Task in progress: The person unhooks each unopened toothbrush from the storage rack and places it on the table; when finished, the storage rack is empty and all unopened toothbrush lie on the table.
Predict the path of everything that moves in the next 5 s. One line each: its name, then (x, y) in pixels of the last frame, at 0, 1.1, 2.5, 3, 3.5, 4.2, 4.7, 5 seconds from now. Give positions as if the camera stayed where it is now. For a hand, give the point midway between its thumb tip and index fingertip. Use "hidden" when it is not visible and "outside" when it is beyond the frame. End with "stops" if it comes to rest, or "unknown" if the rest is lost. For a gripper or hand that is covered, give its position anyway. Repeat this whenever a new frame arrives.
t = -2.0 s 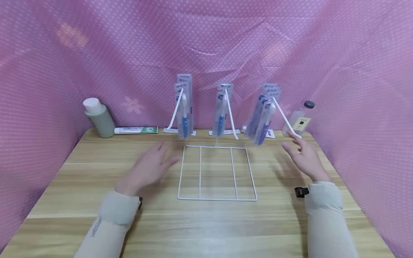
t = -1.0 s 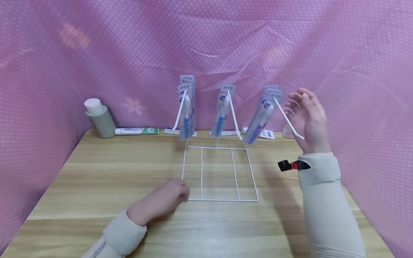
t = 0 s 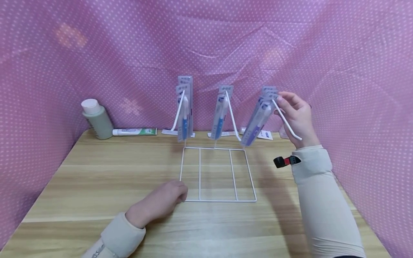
packaged purple toothbrush: (259, 123) (274, 145) (307, 163) (303, 175) (288, 179) (283, 180) stops
right hand: (273, 97) (285, 115) (322, 127) (299, 139) (279, 149) (275, 153) stops

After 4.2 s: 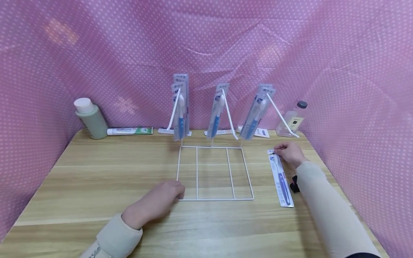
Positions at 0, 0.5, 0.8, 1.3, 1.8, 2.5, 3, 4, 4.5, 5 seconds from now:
packaged blue toothbrush: (257, 115) (257, 115) (257, 115) (257, 115) (257, 115) (257, 115) (257, 115) (257, 115) (260, 124) (270, 139)
right hand: (271, 151) (271, 150) (271, 151) (271, 153) (272, 153) (273, 130) (280, 92) (267, 92) (271, 98) (279, 112)

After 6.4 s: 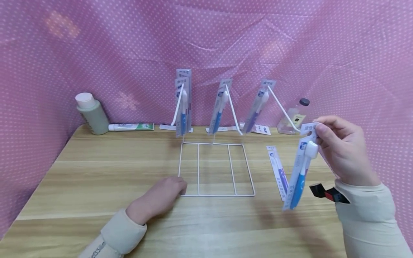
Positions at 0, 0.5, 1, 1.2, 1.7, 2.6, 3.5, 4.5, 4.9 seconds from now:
packaged blue toothbrush: (301, 166) (313, 165) (307, 163) (302, 164) (296, 169) (289, 172) stops
right hand: (311, 127) (316, 123) (304, 129) (298, 134) (289, 142) (279, 147) (280, 150) (279, 121) (283, 86)

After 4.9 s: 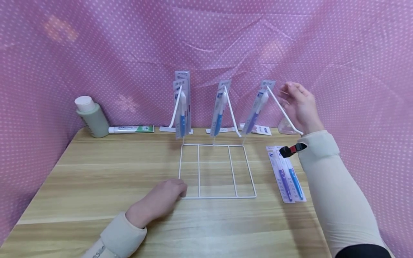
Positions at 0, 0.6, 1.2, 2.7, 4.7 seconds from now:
packaged purple toothbrush: (257, 108) (257, 108) (259, 109) (281, 139) (321, 168)
right hand: (283, 86) (270, 83) (266, 86) (293, 110) (316, 137)

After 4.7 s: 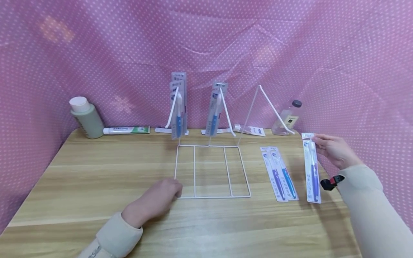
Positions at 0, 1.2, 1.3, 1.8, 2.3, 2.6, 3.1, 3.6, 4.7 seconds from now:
packaged purple toothbrush: (312, 168) (295, 172) (294, 172) (294, 172) stops
right hand: (308, 138) (286, 149) (285, 150) (283, 150) (283, 151) (281, 130) (249, 110) (231, 92) (221, 90)

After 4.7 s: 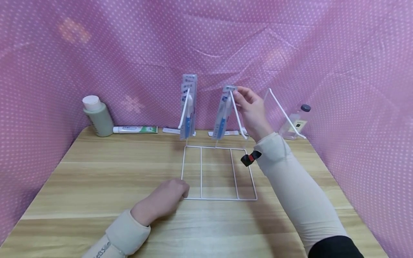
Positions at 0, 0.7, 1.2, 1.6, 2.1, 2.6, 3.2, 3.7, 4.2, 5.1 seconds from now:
packaged blue toothbrush: (224, 113) (227, 124) (231, 143) (235, 157) (237, 167) (250, 166) (293, 177) (330, 166) (322, 170) (310, 177)
right hand: (231, 92) (232, 100) (235, 117) (239, 130) (243, 137) (258, 135) (298, 148) (326, 134) unknown

